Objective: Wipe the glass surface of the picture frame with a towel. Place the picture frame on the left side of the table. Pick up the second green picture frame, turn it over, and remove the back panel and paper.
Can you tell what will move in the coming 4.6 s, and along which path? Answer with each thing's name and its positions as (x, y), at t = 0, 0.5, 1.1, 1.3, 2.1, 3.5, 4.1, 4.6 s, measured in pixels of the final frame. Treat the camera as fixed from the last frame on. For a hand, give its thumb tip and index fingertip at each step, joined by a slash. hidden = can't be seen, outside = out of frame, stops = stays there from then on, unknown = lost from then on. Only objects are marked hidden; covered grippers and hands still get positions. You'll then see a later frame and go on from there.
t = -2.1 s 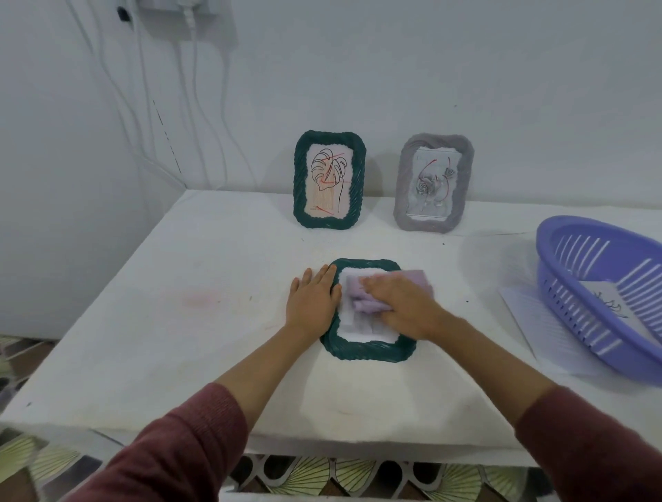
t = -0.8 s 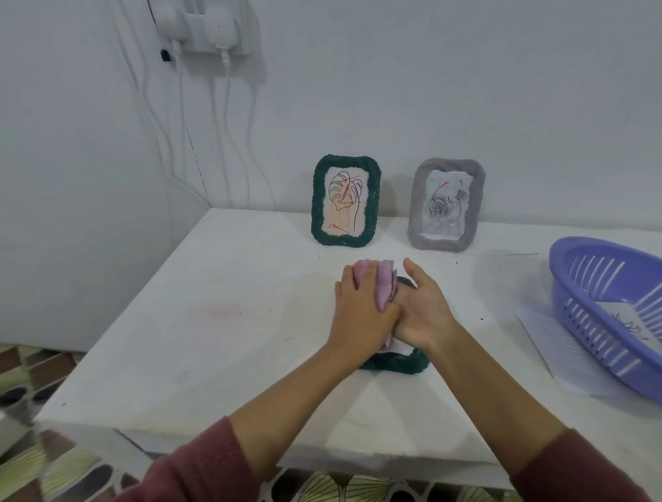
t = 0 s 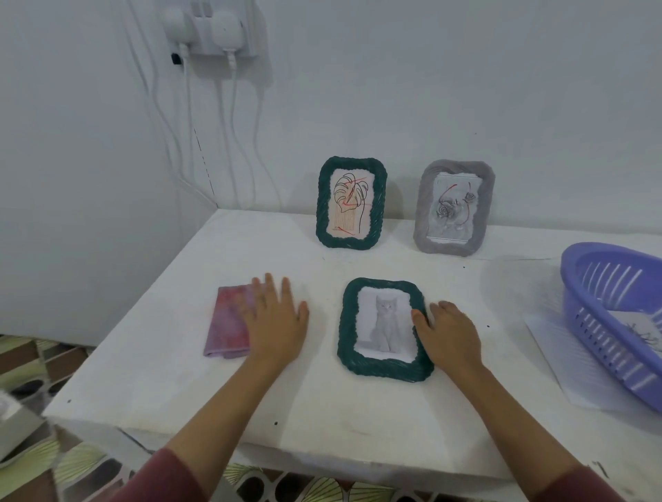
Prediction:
green frame with cat picture: (386, 328) (373, 317) (227, 187) (228, 174) (247, 187) (266, 198) stops
green frame with plant picture: (351, 203) (351, 203) (351, 203) (351, 203) (351, 203) (354, 202) (411, 259) (384, 313)
paper with monstera leaf drawing: (351, 204) (351, 204) (351, 204) (351, 204) (351, 204) (354, 204) (407, 261) hidden
left hand: (300, 299)/(282, 275) (350, 311)/(349, 301) (237, 214)/(229, 197) (237, 201)/(229, 186) (239, 217)/(237, 198) (326, 221)/(322, 193) (376, 239)/(373, 236) (341, 292)/(360, 278)
right hand: (417, 310)/(427, 315) (405, 321)/(417, 321) (288, 230)/(283, 212) (285, 214)/(282, 200) (284, 231)/(298, 212) (377, 218)/(384, 202) (409, 236)/(409, 211) (397, 285)/(391, 280)

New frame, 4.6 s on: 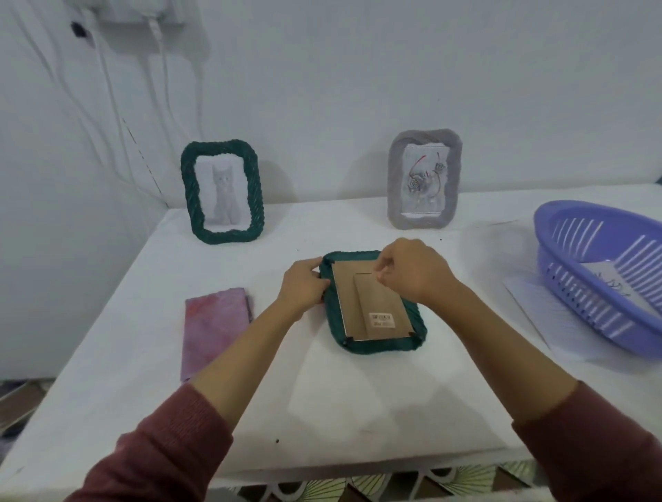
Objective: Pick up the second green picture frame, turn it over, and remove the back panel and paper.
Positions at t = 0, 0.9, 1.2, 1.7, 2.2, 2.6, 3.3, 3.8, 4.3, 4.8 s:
green frame with plant picture: (372, 301) (385, 313) stops
brown cardboard back panel: (372, 300) (381, 311) (381, 311) (381, 311) (381, 311) (381, 311) (381, 311) (379, 310) (379, 310) (382, 306)
left hand: (323, 286)/(342, 267) (339, 269)/(339, 268) (341, 267)/(342, 269) (345, 263)/(339, 262) (363, 354)/(360, 342) (362, 364)/(361, 347) (361, 339)/(361, 337) (345, 296)/(345, 289) (349, 294)/(350, 289) (358, 286)/(355, 280)
right hand: (383, 270)/(376, 266) (395, 265)/(390, 267) (396, 265)/(396, 269) (392, 264)/(396, 261) (421, 337)/(419, 335) (420, 368)/(420, 347) (420, 367)/(416, 341) (409, 296)/(405, 285) stops

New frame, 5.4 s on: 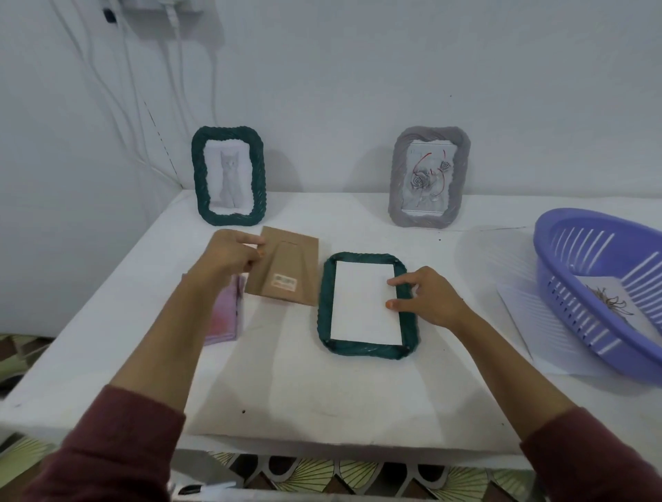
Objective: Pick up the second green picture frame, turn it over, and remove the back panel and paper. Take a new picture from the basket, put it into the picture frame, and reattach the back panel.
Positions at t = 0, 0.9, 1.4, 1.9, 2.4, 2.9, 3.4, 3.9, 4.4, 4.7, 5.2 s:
brown cardboard back panel: (283, 266) (281, 293) stops
paper with monstera leaf drawing: (365, 303) (365, 303) (368, 300) (375, 287) (534, 331) (551, 337) (544, 336) stops
paper with beige flower drawing: (612, 304) (612, 304) (612, 304) (612, 304) (612, 304) (612, 304) (617, 318) (632, 318) (555, 318) (409, 307) (367, 300)
purple plastic basket: (606, 293) (606, 293) (606, 293) (606, 293) outside (634, 302) (605, 301) (591, 298) (611, 293) stops
left hand: (255, 257)/(262, 244) (337, 285)/(330, 303) (336, 284)/(335, 290) (349, 254)/(355, 243) (502, 306)/(500, 295) (521, 313)/(514, 304) (576, 270)/(557, 246) (577, 269)/(555, 245) (522, 232)/(541, 242) (382, 262)/(385, 259) (337, 280)/(332, 271)
right hand: (384, 300)/(386, 279) (384, 301)/(387, 280) (385, 301)/(387, 280) (463, 252)/(467, 229) (607, 299)/(652, 304) (586, 310)/(604, 314) (621, 324)/(642, 304) outside (538, 254)/(537, 259) (404, 263)/(402, 263) (391, 284)/(395, 277)

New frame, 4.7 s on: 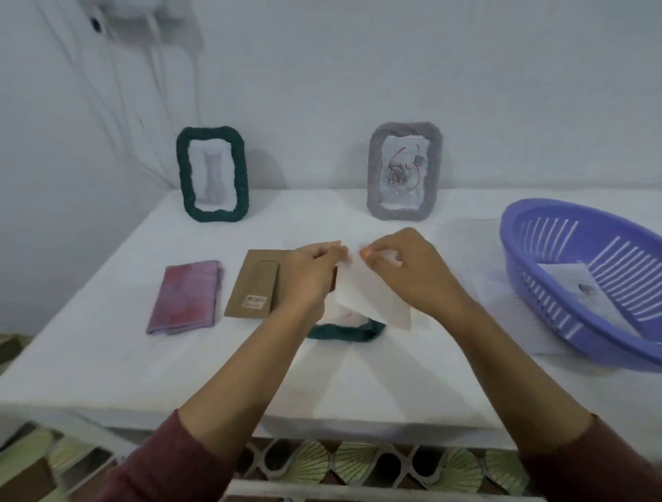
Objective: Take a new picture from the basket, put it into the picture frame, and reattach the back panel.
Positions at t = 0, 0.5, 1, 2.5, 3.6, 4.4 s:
brown cardboard back panel: (258, 284) (258, 284) (258, 284) (258, 284) (250, 258) (343, 285)
paper with beige flower drawing: (370, 290) (337, 287) (337, 291) (337, 290) (335, 321) (335, 321)
left hand: (345, 248)/(349, 246) (310, 269)/(307, 262) (311, 267)/(307, 259) (315, 272)/(316, 262) (248, 243)/(239, 223) (327, 278)/(321, 263)
right hand: (362, 247)/(364, 249) (361, 272)/(367, 266) (367, 271)/(371, 260) (362, 283)/(364, 269) (370, 261)/(368, 256) (367, 279)/(366, 264)

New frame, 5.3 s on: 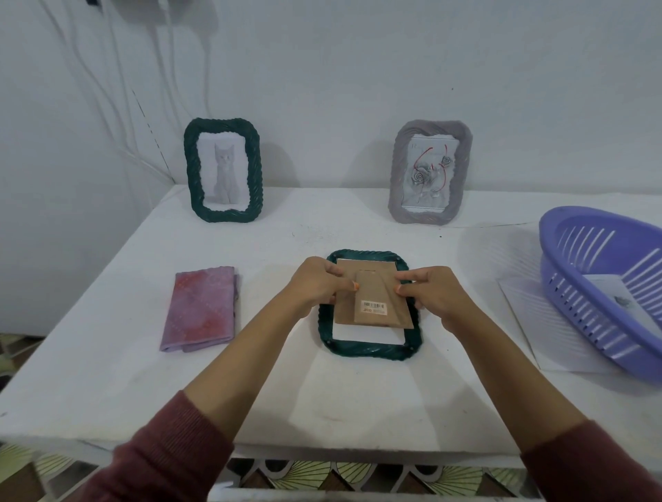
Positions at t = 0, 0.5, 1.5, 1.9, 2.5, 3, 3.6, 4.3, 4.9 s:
left hand: (357, 286)/(347, 273) (359, 290)/(342, 270) (361, 293)/(345, 281) (358, 294)/(344, 282) (333, 309)/(335, 290) (335, 313)/(337, 278) (334, 258)/(331, 245) (336, 347)/(341, 338) (335, 350)/(334, 343)
right hand: (398, 289)/(395, 274) (395, 290)/(395, 274) (395, 282)/(398, 277) (394, 283)/(397, 282) (402, 313)/(410, 289) (400, 314)/(408, 292) (397, 261)/(394, 252) (403, 352)/(400, 336) (404, 346)/(412, 344)

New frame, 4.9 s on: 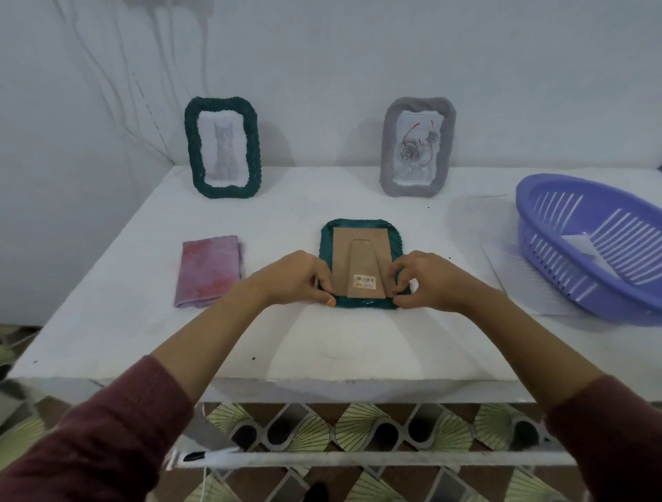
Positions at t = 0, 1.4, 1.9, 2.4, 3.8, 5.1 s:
green frame with plant picture: (362, 264) (362, 264) (362, 264) (362, 264) (362, 264) (398, 235)
brown cardboard back panel: (362, 263) (362, 263) (362, 263) (362, 263) (362, 263) (395, 235)
left hand: (334, 302)/(332, 297) (329, 295)/(330, 295) (331, 257)/(336, 256) (340, 226)/(337, 217) (341, 229)/(339, 222) (351, 194)/(352, 192)
right hand: (396, 297)/(402, 296) (400, 297)/(402, 299) (394, 273)/(391, 267) (383, 230)/(380, 222) (383, 228)/(381, 225) (414, 197)/(410, 198)

